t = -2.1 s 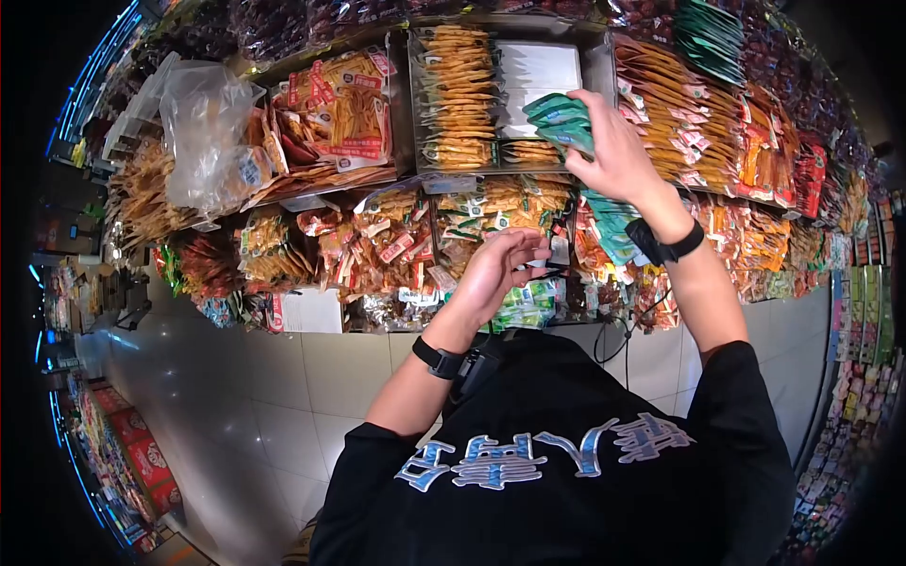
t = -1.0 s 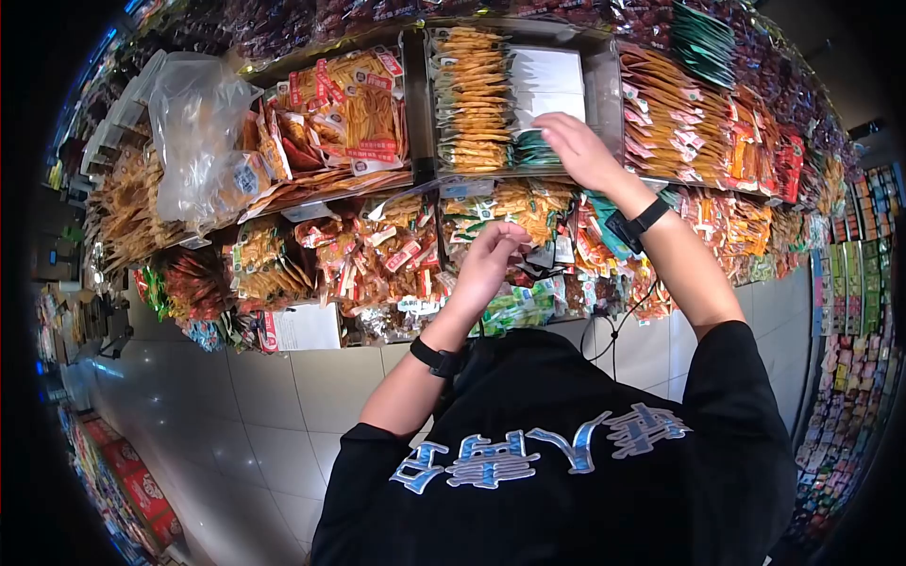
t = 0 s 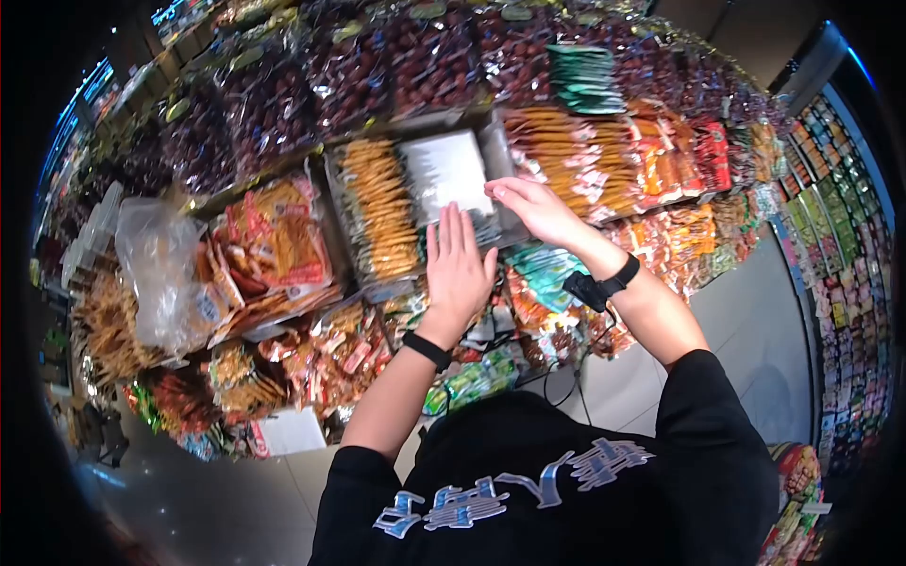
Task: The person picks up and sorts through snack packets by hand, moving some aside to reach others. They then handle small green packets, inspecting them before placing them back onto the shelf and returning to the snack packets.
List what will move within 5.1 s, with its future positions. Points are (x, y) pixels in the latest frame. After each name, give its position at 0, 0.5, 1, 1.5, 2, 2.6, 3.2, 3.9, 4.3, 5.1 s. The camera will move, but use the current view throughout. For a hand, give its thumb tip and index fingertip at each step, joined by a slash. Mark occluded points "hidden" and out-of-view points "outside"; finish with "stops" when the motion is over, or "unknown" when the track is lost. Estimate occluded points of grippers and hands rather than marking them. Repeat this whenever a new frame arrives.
bunch of green snack packets: (582, 64) (577, 62) (567, 63) (573, 58) (625, 50) (520, 230) (526, 303) (548, 319) (519, 305) (441, 195)
left hand: (494, 250)/(461, 213) (493, 247)/(462, 214) (493, 246)/(462, 214) (493, 247)/(462, 215) (497, 245)/(464, 209) (548, 265)/(498, 218) (531, 305)/(521, 277) (543, 324)/(534, 300) (507, 308)/(465, 276) (490, 245)/(463, 226)
right hand: (499, 190)/(491, 189) (586, 71)/(592, 40) (579, 74)/(568, 42) (586, 70)/(576, 39) (632, 45)/(632, 37) (540, 243)/(538, 195) (565, 303)/(549, 278) (572, 323)/(539, 287) (534, 305)/(507, 282) (464, 205)/(431, 173)

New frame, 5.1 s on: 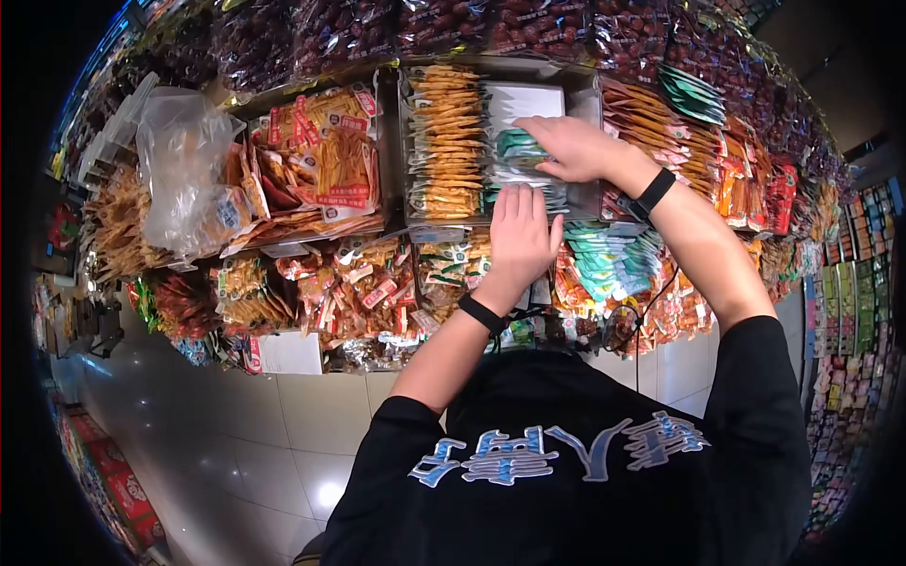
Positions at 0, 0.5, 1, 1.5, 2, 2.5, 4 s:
bunch of green snack packets: (692, 95) (692, 95) (692, 95) (692, 95) (692, 95) (684, 81) (461, 437)
left hand: (560, 216)/(537, 187) (559, 219)/(539, 189) (556, 202)/(543, 161) (566, 199)/(553, 157) (540, 325)/(527, 292) (536, 389)/(518, 370) (439, 438)/(461, 389)
right hand: (542, 165)/(515, 120) (534, 159)/(526, 119) (568, 139)/(558, 136) (717, 240)/(705, 229) (744, 181)/(753, 163) (697, 106)/(698, 70) (505, 430)/(451, 447)

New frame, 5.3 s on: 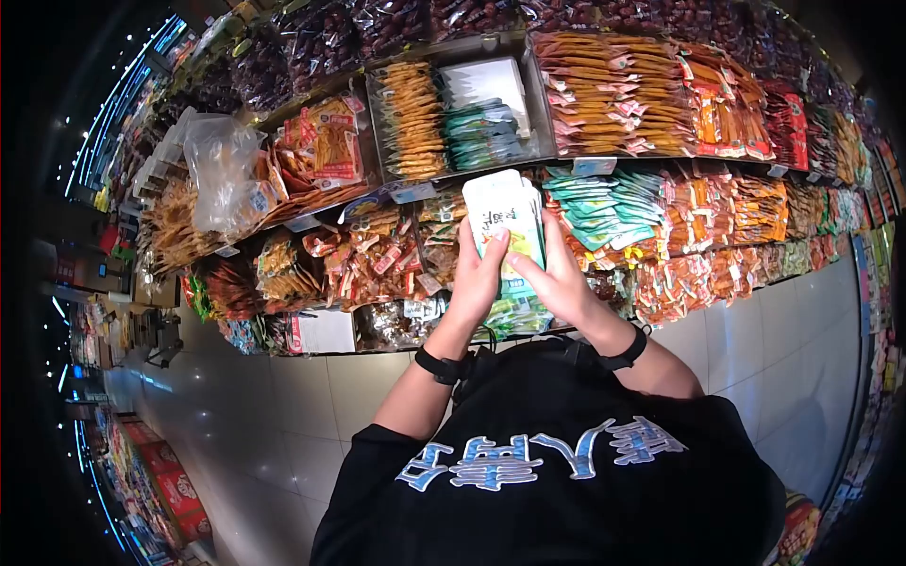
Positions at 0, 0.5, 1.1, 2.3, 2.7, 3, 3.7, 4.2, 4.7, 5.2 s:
bunch of green snack packets: (505, 226) (525, 206) (471, 61) (474, 88) (466, 88) (474, 87) (474, 87) (474, 87) (474, 87) hidden
left hand: (501, 231)/(489, 209) (519, 213)/(489, 194) (489, 156)/(469, 130) (491, 166)/(473, 140) (494, 165)/(476, 138) (495, 165)/(478, 139) (503, 240)/(488, 210) (552, 365)/(541, 348) (518, 402)/(506, 384) (390, 446)/(381, 429)
right hand: (512, 254)/(528, 209) (530, 220)/(534, 186) (479, 71)/(486, 32) (493, 65)/(493, 70) (473, 63)/(493, 60) (549, 20)/(529, 23) (688, 224)/(671, 219) (667, 255)/(663, 259) (600, 253)/(596, 246) (457, 338)/(458, 327)

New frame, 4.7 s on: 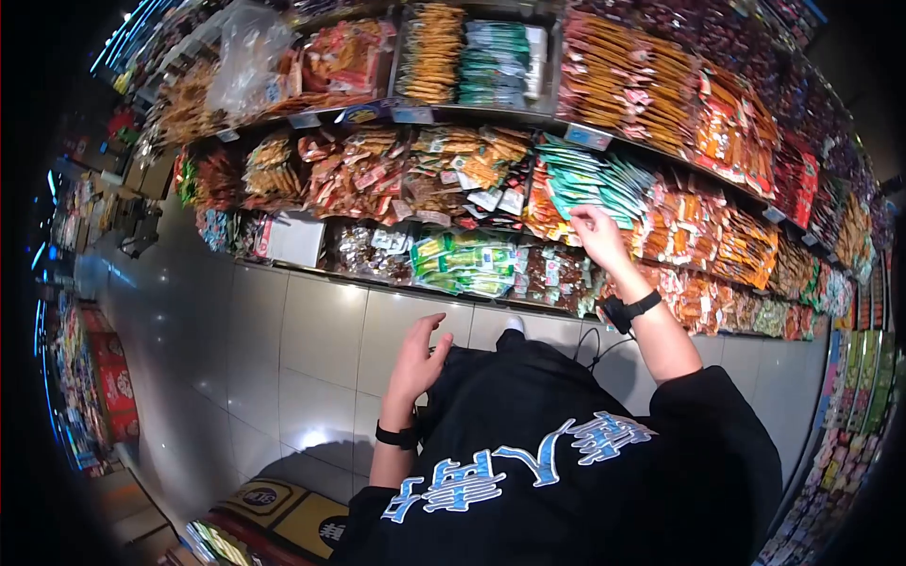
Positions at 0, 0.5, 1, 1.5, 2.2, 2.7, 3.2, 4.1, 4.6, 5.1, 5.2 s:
bunch of green snack packets: (573, 170) (573, 170) (573, 170) (573, 170) (563, 167) (561, 164) (552, 167) (449, 172) (432, 131) (461, 64) (470, 17)
left hand: (450, 335)/(443, 314) (314, 351)/(312, 333) (282, 356)/(283, 342) (289, 349)/(288, 337) (396, 303)/(388, 288) (420, 282)/(412, 266) (430, 278)/(423, 259) (418, 180)/(461, 178) (401, 129)/(440, 127) (429, 80)/(466, 93) (439, 77)/(454, 78)
right hand: (572, 220)/(571, 214) (411, 261)/(416, 253) (439, 273)/(449, 265) (539, 181)/(545, 147) (554, 167)/(564, 145) (559, 173)/(563, 144) (567, 176)/(554, 149) (469, 159)/(462, 132) (416, 143)/(437, 104) (459, 77)/(485, 48) (482, 37)/(495, 7)

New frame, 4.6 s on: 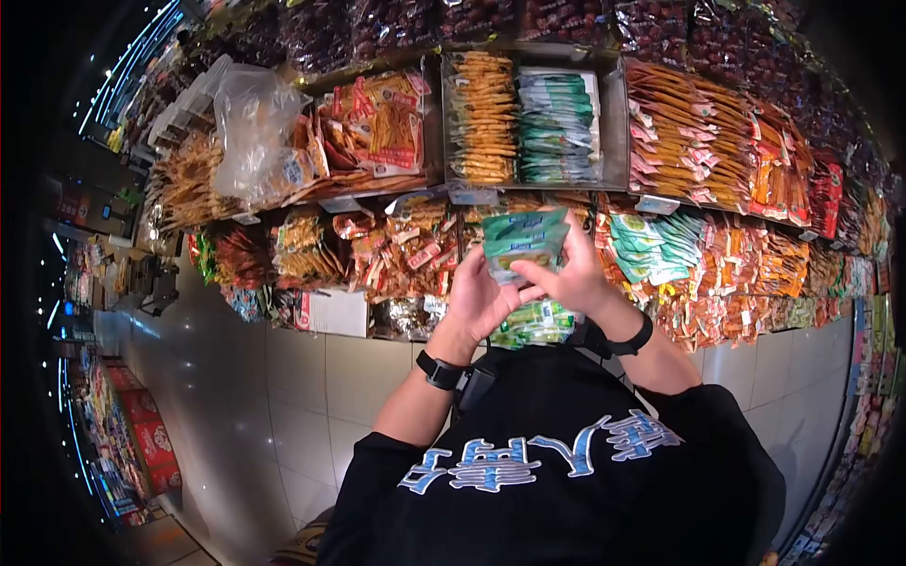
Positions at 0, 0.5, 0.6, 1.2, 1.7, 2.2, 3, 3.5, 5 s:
bunch of green snack packets: (524, 243) (555, 163) (565, 102) (524, 54) (532, 59) (537, 78) (548, 73) stops
left hand: (484, 238)/(526, 231) (503, 170)/(545, 182) (517, 168)/(530, 164) (535, 191)/(528, 166) (534, 200)/(529, 181) (533, 201)/(530, 180) (533, 203)/(532, 181) (529, 212)/(536, 197) (624, 296)/(599, 263)
right hand: (515, 266)/(528, 213) (548, 174)/(572, 135) (570, 123)/(582, 82) (556, 65)/(533, 38) (561, 74)/(543, 44) (544, 78)/(538, 59) (563, 53)/(566, 63) (739, 176)/(736, 163) (648, 264)/(642, 248)

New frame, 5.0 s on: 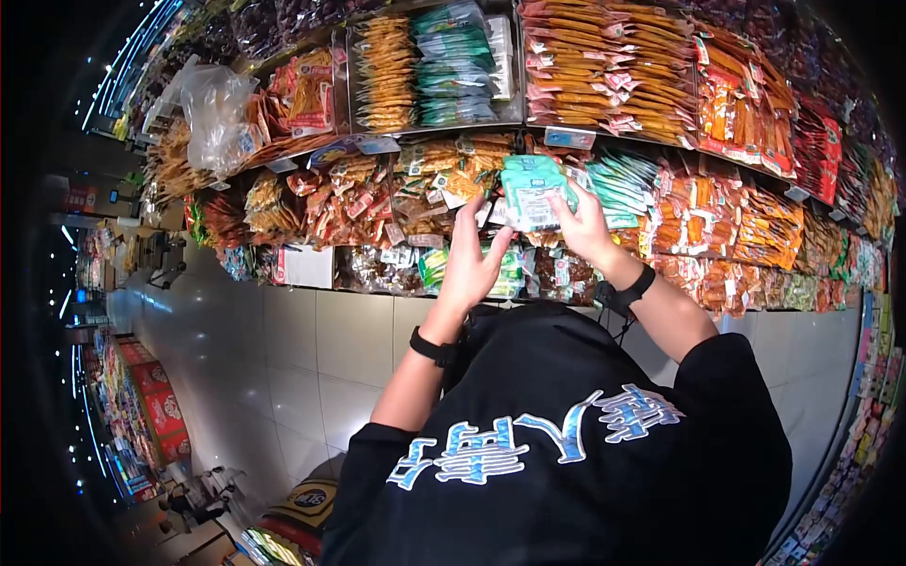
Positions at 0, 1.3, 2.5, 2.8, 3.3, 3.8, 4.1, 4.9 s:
bunch of green snack packets: (535, 192) (500, 197) outside (422, 5) (426, 21) (428, 17) (438, 15) (447, 15)
left hand: (507, 231)/(479, 197) (460, 195)/(510, 203) (462, 41)/(450, 13) (457, 47)/(451, 22) (458, 62)/(442, 35) (420, 57)/(411, 21) (437, 47)/(421, 13) (406, 110)/(389, 79)
right hand: (548, 199)/(544, 182) (496, 205)/(489, 192) outside (443, 9)/outside (439, 28)/(432, 8) (432, 41)/(421, 9) (436, 36)/(437, 2) (440, 123)/(455, 77)

